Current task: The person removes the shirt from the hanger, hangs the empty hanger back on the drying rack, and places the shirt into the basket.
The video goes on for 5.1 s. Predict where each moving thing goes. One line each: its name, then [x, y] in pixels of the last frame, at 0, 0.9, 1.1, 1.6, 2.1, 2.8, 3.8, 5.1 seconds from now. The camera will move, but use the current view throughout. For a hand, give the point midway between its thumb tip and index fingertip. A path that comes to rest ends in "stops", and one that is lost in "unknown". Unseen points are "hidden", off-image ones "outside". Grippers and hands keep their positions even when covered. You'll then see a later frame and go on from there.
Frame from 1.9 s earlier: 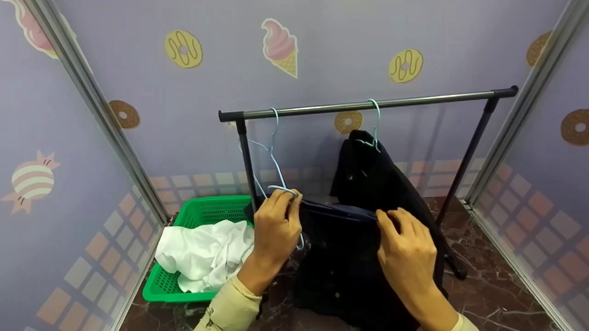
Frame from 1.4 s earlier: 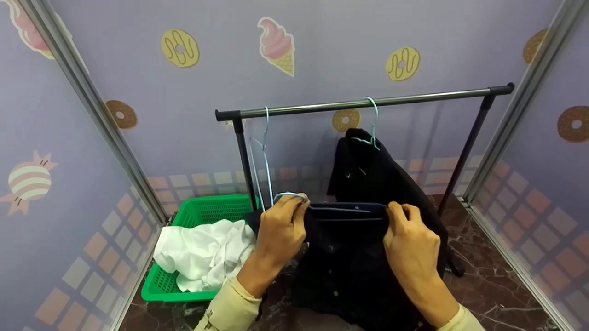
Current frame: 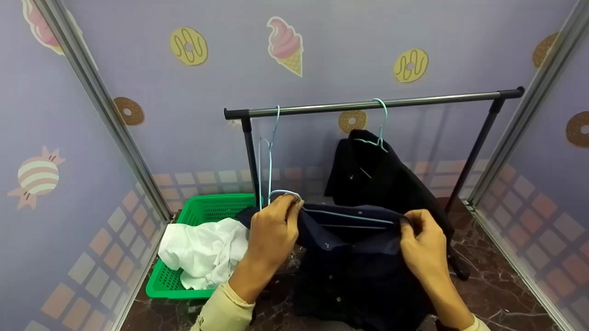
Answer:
navy blue shirt: [350, 265] [348, 269] [350, 272] [342, 272] [339, 273] [339, 268] [323, 264] [319, 269]
light blue wire hanger: [308, 211] [306, 214] [308, 217] [311, 219] [316, 214] [336, 216] [384, 197] [349, 150]
left hand: [299, 197] [293, 197] [294, 199] [298, 201] [307, 199] [303, 199] [267, 205] [274, 213]
right hand: [400, 214] [376, 222] [376, 229] [362, 237] [366, 236] [395, 237] [435, 234] [370, 176]

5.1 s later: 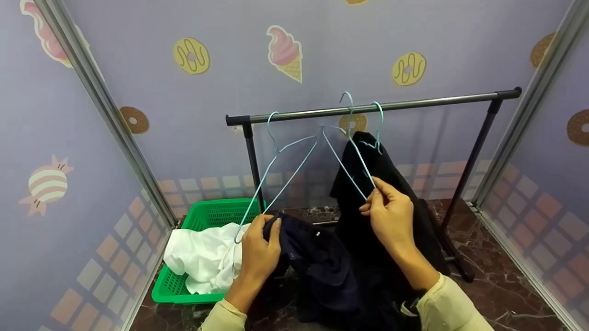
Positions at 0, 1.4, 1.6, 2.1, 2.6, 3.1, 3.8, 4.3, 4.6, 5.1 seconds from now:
navy blue shirt: [322, 271] [332, 279] [332, 282] [335, 279] [337, 280] [334, 279] [328, 275] [283, 272] [265, 270] [237, 263]
light blue wire hanger: [349, 153] [335, 162] stops
left hand: [276, 216] [293, 225] [300, 232] [332, 268] [332, 275] [325, 271] [295, 252] [241, 248] [209, 250] [175, 249]
right hand: [370, 178] [359, 196] [359, 196] [357, 196] [353, 198] [354, 199] [364, 189] [374, 186] [380, 186] [387, 188]

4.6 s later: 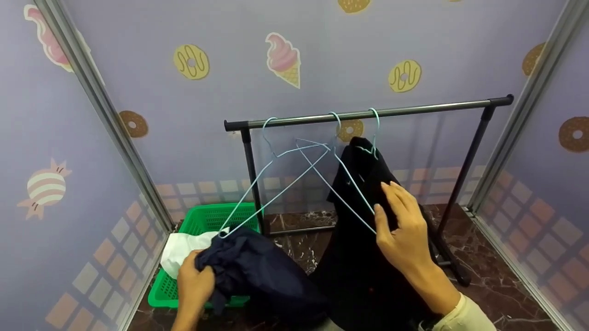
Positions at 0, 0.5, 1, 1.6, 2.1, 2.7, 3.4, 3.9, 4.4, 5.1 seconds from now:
navy blue shirt: [262, 274] [235, 267] [191, 238] [192, 229] [201, 243] [194, 257] [196, 255] [197, 254] [198, 251] [207, 256]
left hand: [206, 254] [172, 253] [132, 231] [179, 220] [235, 236] [211, 257] unknown
right hand: [376, 191] [383, 193] [389, 193] [390, 194] [389, 194] [396, 195] [402, 196] [399, 198] [407, 198] [420, 205]

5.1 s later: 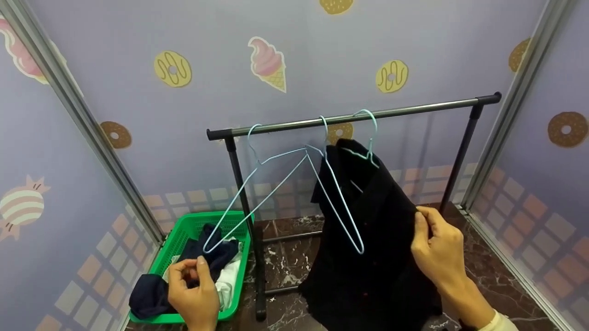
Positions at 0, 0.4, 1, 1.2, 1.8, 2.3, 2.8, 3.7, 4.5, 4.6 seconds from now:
black shirt: [370, 244] [367, 253] [363, 258] [362, 260] [360, 261] [358, 263] [359, 266] [357, 267] [362, 264] [362, 264]
mint green wire hanger: [370, 158] [360, 179] [350, 187] [346, 188] [338, 187] [336, 187] [340, 190] [339, 191] [326, 191] [326, 191]
left hand: [198, 255] [248, 260] [299, 212] [318, 199] [341, 178] [340, 180] [345, 183] [342, 182] [323, 175] [324, 175]
right hand: [411, 209] [411, 227] [403, 234] [401, 235] [395, 235] [396, 232] [371, 214] [366, 214] [389, 229] [391, 230]

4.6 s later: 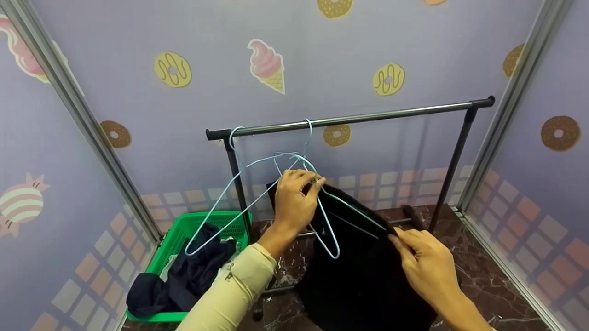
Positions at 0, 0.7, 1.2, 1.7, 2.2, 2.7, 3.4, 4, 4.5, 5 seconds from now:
black shirt: [357, 263] [360, 262] [359, 264] [360, 258] [361, 261] [359, 264] [358, 267] [344, 273] stops
mint green wire hanger: [323, 191] [325, 193] [324, 191] [317, 186] [319, 192] [324, 194] [328, 197] [326, 201] [331, 208] [338, 215]
left hand: [321, 176] [323, 177] [322, 175] [312, 170] [315, 173] [318, 175] [323, 179] [322, 185] [329, 192] [335, 199]
right hand: [386, 230] [408, 238] [409, 235] [410, 236] [418, 234] [409, 235] [407, 237] [419, 227] [391, 229] [385, 231]

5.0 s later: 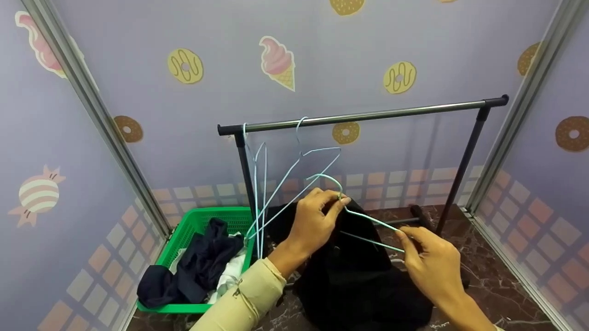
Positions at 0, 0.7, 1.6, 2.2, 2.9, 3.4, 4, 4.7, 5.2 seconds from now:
black shirt: [350, 272] [352, 273] [354, 277] [346, 276] [342, 274] [341, 275] [344, 276] [347, 279] [354, 289]
mint green wire hanger: [347, 211] [360, 214] [380, 218] [411, 212] [438, 172] [411, 156] [402, 160] [398, 161] [396, 160]
left hand: [345, 196] [350, 202] [336, 205] [320, 201] [308, 200] [312, 205] [312, 207] [314, 217] [333, 242]
right hand: [394, 229] [405, 234] [430, 233] [463, 226] [478, 203] [445, 179] [432, 182] [420, 194] [420, 198]

